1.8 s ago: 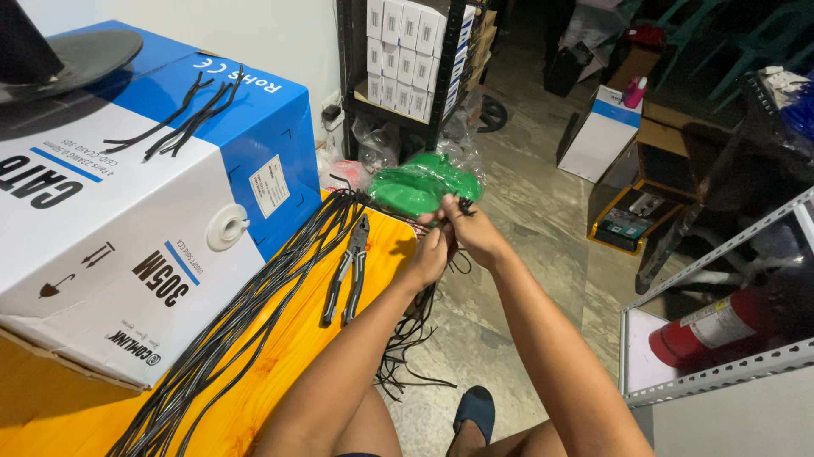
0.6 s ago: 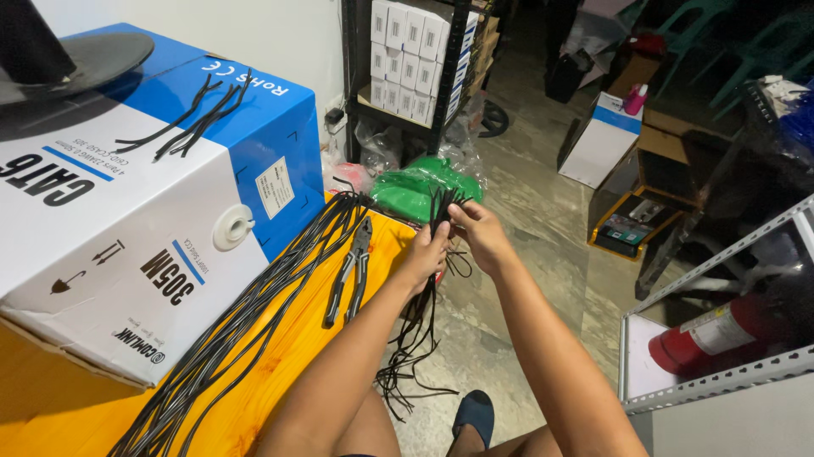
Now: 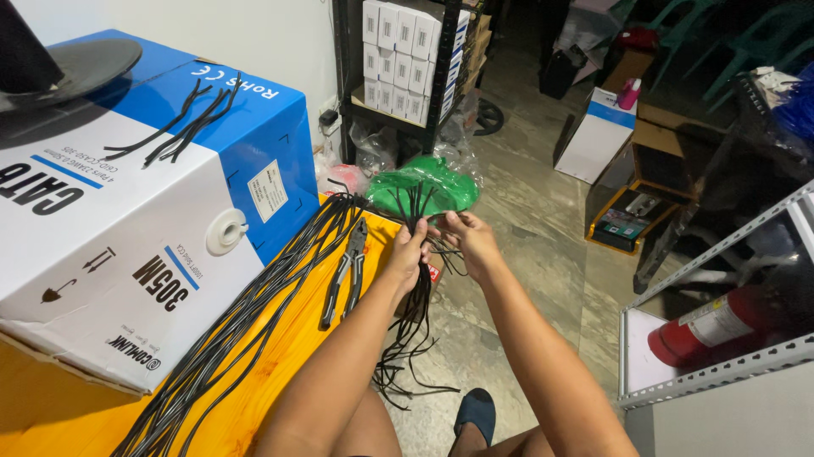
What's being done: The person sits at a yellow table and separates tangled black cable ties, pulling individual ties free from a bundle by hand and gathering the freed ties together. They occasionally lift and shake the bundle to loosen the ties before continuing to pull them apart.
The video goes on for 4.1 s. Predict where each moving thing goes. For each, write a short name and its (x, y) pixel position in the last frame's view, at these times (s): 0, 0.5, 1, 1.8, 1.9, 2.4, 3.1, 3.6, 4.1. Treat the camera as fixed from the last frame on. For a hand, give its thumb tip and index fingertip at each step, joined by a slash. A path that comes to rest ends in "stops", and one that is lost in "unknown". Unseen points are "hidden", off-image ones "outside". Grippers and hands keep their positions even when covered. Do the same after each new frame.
left hand: (425, 220)/(433, 218) (435, 223)/(443, 227) (433, 222)/(439, 232) (432, 223)/(438, 233) (430, 223)/(436, 231) (426, 219)/(434, 223) (433, 227)/(441, 218) (430, 224)/(437, 215) (437, 226)/(448, 229)
right hand: (451, 212)/(443, 213) (444, 208)/(438, 211) (449, 200)/(444, 203) (434, 210)/(432, 212) (434, 209)/(433, 213) (445, 210)/(433, 211) (443, 207)/(441, 209) (447, 213)/(436, 212) (438, 218)/(428, 220)

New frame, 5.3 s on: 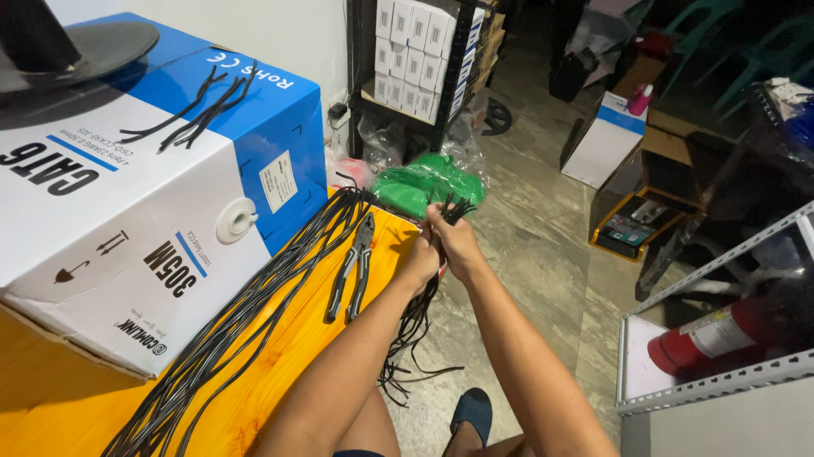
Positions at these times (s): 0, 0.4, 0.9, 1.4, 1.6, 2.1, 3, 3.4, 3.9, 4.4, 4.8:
left hand: (441, 224)/(446, 217) (440, 222)/(444, 215) (439, 219)/(447, 217) (451, 226)/(455, 237) (444, 221)/(451, 231) (437, 217)/(445, 223) (437, 217)/(442, 225) (429, 214)/(443, 216) (432, 216)/(444, 220) (431, 218)/(441, 217) (430, 217)/(439, 215)
right hand: (432, 209)/(430, 212) (441, 206)/(426, 214) (450, 209)/(444, 202) (439, 209)/(441, 210) (442, 213)/(448, 199) (451, 208)/(452, 205) (446, 201)/(446, 199) (450, 210)/(448, 211) (451, 210)/(452, 209) (444, 206)/(438, 213) (447, 209)/(440, 206)

